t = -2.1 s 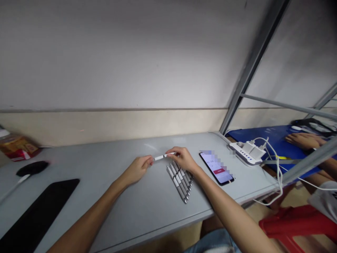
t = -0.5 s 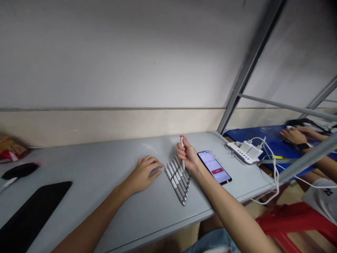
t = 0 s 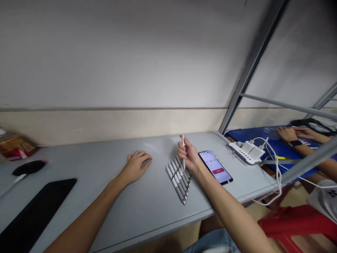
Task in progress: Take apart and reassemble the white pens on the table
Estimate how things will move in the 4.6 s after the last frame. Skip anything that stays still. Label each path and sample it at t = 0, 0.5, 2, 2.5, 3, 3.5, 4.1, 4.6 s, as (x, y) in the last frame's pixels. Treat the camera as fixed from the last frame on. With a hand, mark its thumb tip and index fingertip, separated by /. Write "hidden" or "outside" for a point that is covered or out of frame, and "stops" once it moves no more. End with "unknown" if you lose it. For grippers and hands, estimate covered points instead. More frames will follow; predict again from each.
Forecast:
white pen with grey grip: (184, 153) (168, 167) hidden hidden hidden hidden hidden hidden
bunch of white pens: (179, 180) (179, 180) (179, 180) (173, 188) (169, 188) (168, 195) (154, 165) (137, 147)
left hand: (151, 161)/(152, 162) (152, 163)/(154, 162) (151, 163)/(153, 161) (150, 164)/(152, 162) (150, 164)/(153, 162) (151, 164)/(153, 161) (155, 159)/(158, 154) (157, 157)/(156, 148)
right hand: (184, 138)/(183, 138) (163, 153)/(159, 154) (161, 182)/(164, 156) (164, 181)/(172, 155) (167, 174)/(167, 154) (166, 176)/(161, 157) (159, 149)/(157, 138) (136, 156)/(145, 134)

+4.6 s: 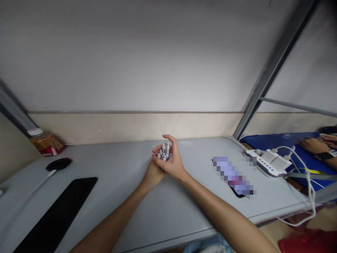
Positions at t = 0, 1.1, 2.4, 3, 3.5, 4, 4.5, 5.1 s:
bunch of white pens: (165, 153) (165, 156) (161, 171) (160, 175) (161, 175) (159, 174) stops
left hand: (172, 161)/(171, 151) (170, 163)/(170, 159) (168, 167)/(168, 165) (166, 165)/(158, 157) (158, 157)/(157, 154) (155, 158)/(155, 153) (150, 158)/(153, 152) (151, 159)/(155, 156)
right hand: (154, 159)/(163, 137) (152, 170)/(165, 136) (164, 156)/(167, 160) (165, 161)/(168, 164) (161, 168)/(162, 161) (159, 169)/(164, 161) stops

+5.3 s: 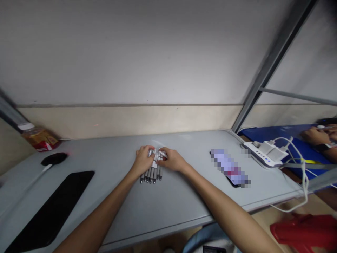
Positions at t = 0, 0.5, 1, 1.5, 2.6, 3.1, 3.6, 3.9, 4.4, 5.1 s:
bunch of white pens: (152, 169) (159, 169) stops
white pen with grey grip: hidden (165, 155) (178, 153) (175, 152) (171, 150) (168, 152) (170, 154) (172, 151) (174, 150) (170, 154)
left hand: (152, 154)/(155, 150) (154, 154)/(155, 151) (153, 151)/(153, 148) (171, 159)/(172, 155) (162, 154)/(163, 157) (162, 155)/(164, 154) (163, 155)/(162, 160) (163, 156)/(167, 153) (160, 155)/(164, 153) (163, 156)/(164, 158)
right hand: (158, 163)/(158, 155) (161, 162)/(160, 154) (169, 142)/(167, 144) (179, 141)/(183, 147) (176, 152)/(174, 148) (177, 152)/(175, 154) (177, 156)/(174, 154) (181, 151)/(176, 150) (184, 149)/(178, 146) (175, 155)/(172, 154)

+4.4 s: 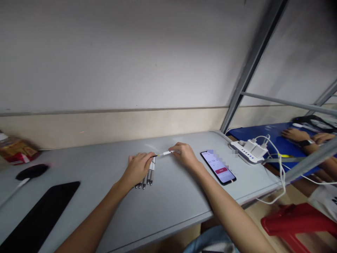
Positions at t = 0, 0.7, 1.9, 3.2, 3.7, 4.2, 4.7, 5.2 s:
white pen with grey grip: (164, 153) (160, 158) (158, 154) (180, 150) stops
left hand: (151, 159)/(155, 157) (154, 161)/(155, 163) (147, 153)/(150, 159) (153, 162)/(157, 156) (155, 164)/(156, 158) (155, 165)/(158, 160) (150, 167)/(157, 160) (157, 167)/(162, 162)
right hand: (174, 152)/(169, 150) (166, 158)/(162, 157) (165, 154)/(163, 158) (181, 137)/(178, 134) stops

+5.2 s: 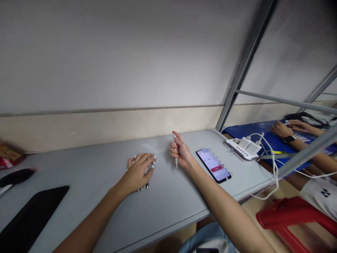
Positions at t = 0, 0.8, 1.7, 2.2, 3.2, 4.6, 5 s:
white pen with grey grip: (175, 150) (175, 152) (173, 152) (173, 170) (181, 176) stops
left hand: (151, 168)/(157, 163) (147, 169)/(154, 165) (150, 169)/(150, 166) (152, 170)/(155, 167) (151, 162)/(155, 161) (146, 160)/(147, 162) (147, 160)/(147, 162)
right hand: (174, 138)/(173, 134) (174, 138)/(173, 134) (172, 138)/(169, 139) (170, 157)/(171, 157) (162, 159)/(157, 151) (162, 151)/(161, 156) (161, 155)/(162, 157)

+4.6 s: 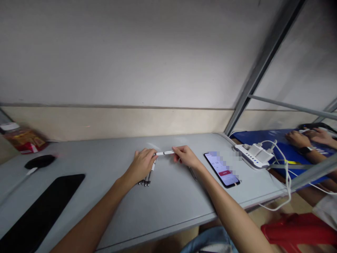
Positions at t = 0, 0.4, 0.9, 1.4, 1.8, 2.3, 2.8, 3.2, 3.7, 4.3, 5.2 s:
left hand: (156, 157)/(156, 159) (156, 157)/(156, 158) (155, 156)/(154, 163) (153, 156)/(158, 155) (155, 157)/(157, 160) (154, 152)/(154, 154) (150, 147)/(150, 155) (151, 148)/(150, 155) (152, 150)/(149, 160) (151, 152)/(151, 155) (154, 154)/(152, 155)
right hand: (172, 149)/(170, 154) (171, 153)/(171, 155) (173, 156)/(169, 154) (181, 149)/(175, 147) (170, 154)/(165, 152) (173, 147)/(175, 155) (174, 146)/(174, 153) (174, 146)/(174, 153) (173, 147)/(172, 150) (173, 147)/(176, 156) (173, 150)/(170, 158)

